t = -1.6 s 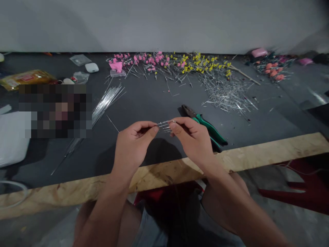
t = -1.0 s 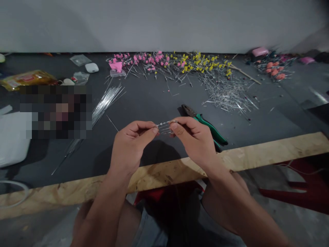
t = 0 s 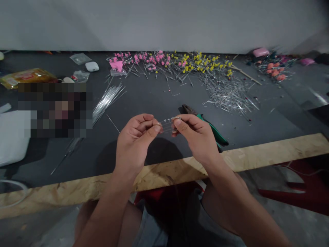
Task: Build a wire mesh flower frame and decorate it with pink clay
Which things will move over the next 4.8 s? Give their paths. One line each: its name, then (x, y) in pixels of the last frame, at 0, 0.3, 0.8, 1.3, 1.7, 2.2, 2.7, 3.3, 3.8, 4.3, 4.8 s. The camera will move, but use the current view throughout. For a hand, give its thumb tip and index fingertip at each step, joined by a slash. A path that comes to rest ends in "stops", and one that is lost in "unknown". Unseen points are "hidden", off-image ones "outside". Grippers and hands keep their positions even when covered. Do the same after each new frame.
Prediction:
small oval wire mesh frame: (167, 126) (165, 126) (164, 125) (160, 128) (162, 126) (166, 127) (169, 132) (167, 142) (163, 128) stops
left hand: (160, 127)/(154, 117) (160, 128)/(156, 119) (161, 126)/(157, 123) (158, 127)/(156, 126) (156, 128)/(156, 123) (156, 129)/(160, 128) (160, 135)/(164, 135) (158, 144)/(162, 148) (157, 129)/(157, 124) (159, 127)/(159, 125) (158, 128)/(158, 127)
right hand: (175, 121)/(172, 122) (172, 123)/(169, 123) (172, 126)/(166, 125) (166, 129)/(160, 128) (170, 128)/(163, 125) (175, 124)/(171, 124) (178, 126)/(176, 126) (172, 133)/(170, 135) (172, 125)/(169, 125) (171, 128)/(166, 126) (170, 128)/(166, 127)

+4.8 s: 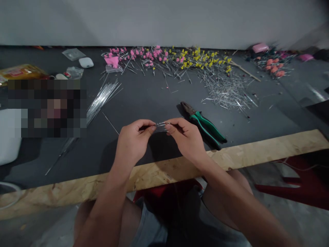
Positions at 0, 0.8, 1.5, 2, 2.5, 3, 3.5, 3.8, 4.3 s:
left hand: (155, 126)/(156, 125) (156, 128)/(157, 126) (159, 127)/(159, 125) (159, 128)/(159, 125) (156, 129)/(156, 128) (151, 127)/(151, 127) (151, 124)/(151, 121) (149, 124)/(149, 120) (154, 124)/(151, 115)
right hand: (168, 126)/(164, 125) (169, 127)/(165, 127) (170, 128)/(166, 126) (172, 126)/(169, 125) (169, 125)/(167, 125) (166, 121)/(163, 118) (167, 119)/(166, 120) (171, 118)/(166, 121) (159, 133)/(157, 130)

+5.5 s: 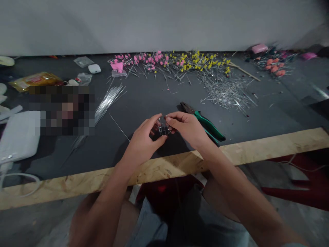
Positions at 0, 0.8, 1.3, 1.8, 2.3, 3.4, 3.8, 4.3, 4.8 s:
small oval wire mesh frame: (162, 127) (155, 125) (155, 125) (155, 125) (155, 125) (159, 126) (160, 128) (169, 123) (170, 122)
green-handled pliers: (202, 121) (199, 120) (164, 132) (162, 129) (163, 133) (187, 114) stops
left hand: (165, 135)/(163, 115) (151, 128)/(148, 116) (131, 122)/(134, 114) (130, 121)/(134, 114) (129, 121)/(134, 114) (161, 134)/(162, 133) (159, 132)/(158, 119) (161, 126)/(163, 118) (165, 133)/(167, 128)
right hand: (166, 119)/(164, 120) (195, 130)/(197, 119) (168, 144)/(162, 123) (167, 140)/(160, 120) (168, 142)/(160, 124) (187, 123)/(186, 107) (169, 137)/(166, 123) (168, 125)/(171, 122) (168, 124)/(174, 122)

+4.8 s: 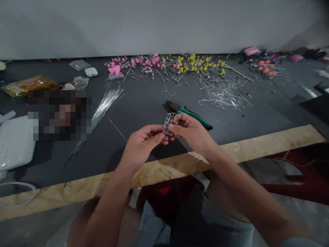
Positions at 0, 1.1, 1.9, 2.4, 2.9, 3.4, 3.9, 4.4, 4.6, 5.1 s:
small oval wire mesh frame: (170, 124) (163, 135) (156, 134) (156, 134) (158, 135) (159, 129) (165, 130) (160, 120) (158, 120) (156, 120)
single straight silver wire: (120, 133) (120, 133) (157, 132) (193, 124) (181, 138) (181, 133) (182, 132) (182, 127) stops
left hand: (166, 135)/(167, 129) (135, 137)/(139, 134) (165, 152)/(175, 150) (176, 138)/(183, 135) (160, 132)/(161, 123) (161, 128)/(160, 117) (161, 125)/(157, 116) (158, 118)/(155, 120) (157, 118)/(153, 121) (155, 118)/(151, 120)
right hand: (168, 126)/(174, 123) (160, 140)/(159, 131) (166, 130)/(161, 134) (187, 118)/(184, 112) (178, 135)/(172, 112) (174, 132)/(170, 131) (166, 125)/(170, 131) (176, 111)/(175, 113) (178, 112)/(176, 110) (178, 115)/(174, 111)

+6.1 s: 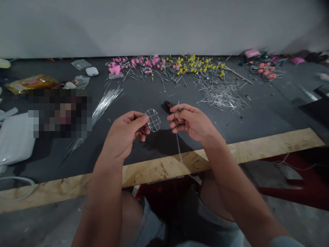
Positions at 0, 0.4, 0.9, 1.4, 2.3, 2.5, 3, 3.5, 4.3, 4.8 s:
small oval wire mesh frame: (153, 121) (153, 121) (150, 131) hidden hidden hidden hidden hidden hidden hidden
single straight silver wire: (177, 132) (185, 136) (173, 139) (169, 127) (165, 126) (164, 129) (165, 128) (165, 128) hidden hidden
left hand: (152, 118)/(147, 120) (151, 118)/(148, 121) (153, 122)/(153, 117) (166, 124)/(167, 120) (159, 117)/(167, 116) (162, 117)/(168, 117) (163, 117)/(168, 120) (160, 117)/(165, 121) (161, 121)/(164, 124) (161, 119)/(163, 124)
right hand: (175, 115)/(172, 111) (174, 116)/(175, 116) (169, 121)/(169, 121) (165, 123)/(170, 123) (166, 122)/(168, 125) (166, 123)/(167, 126) (165, 124)/(167, 128) (164, 126)/(166, 129) stops

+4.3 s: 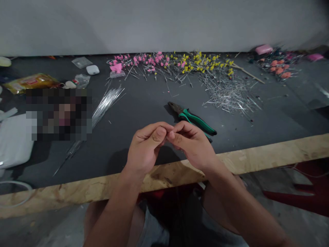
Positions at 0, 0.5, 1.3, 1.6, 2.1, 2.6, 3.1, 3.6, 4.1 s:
small oval wire mesh frame: hidden hidden (153, 140) (153, 140) (151, 138) (153, 140) (150, 138) (142, 147) hidden
single straight silver wire: hidden hidden (174, 153) (176, 153) (166, 148) (171, 123) (163, 120) (154, 140) (154, 140)
left hand: (165, 129)/(168, 131) (165, 127)/(168, 131) (165, 129)/(165, 124) (151, 133)/(148, 122) (151, 142)/(150, 133) (158, 128)/(152, 126) (158, 127)/(154, 125) (150, 122)/(152, 122) (148, 121)/(150, 118)
right hand: (168, 135)/(170, 138) (169, 135)/(171, 138) (165, 135)/(168, 136) (165, 135)/(160, 132) (160, 136)/(158, 133) (175, 102)/(172, 95) (166, 107)/(163, 101) (160, 127)/(158, 127) (157, 132)/(151, 134)

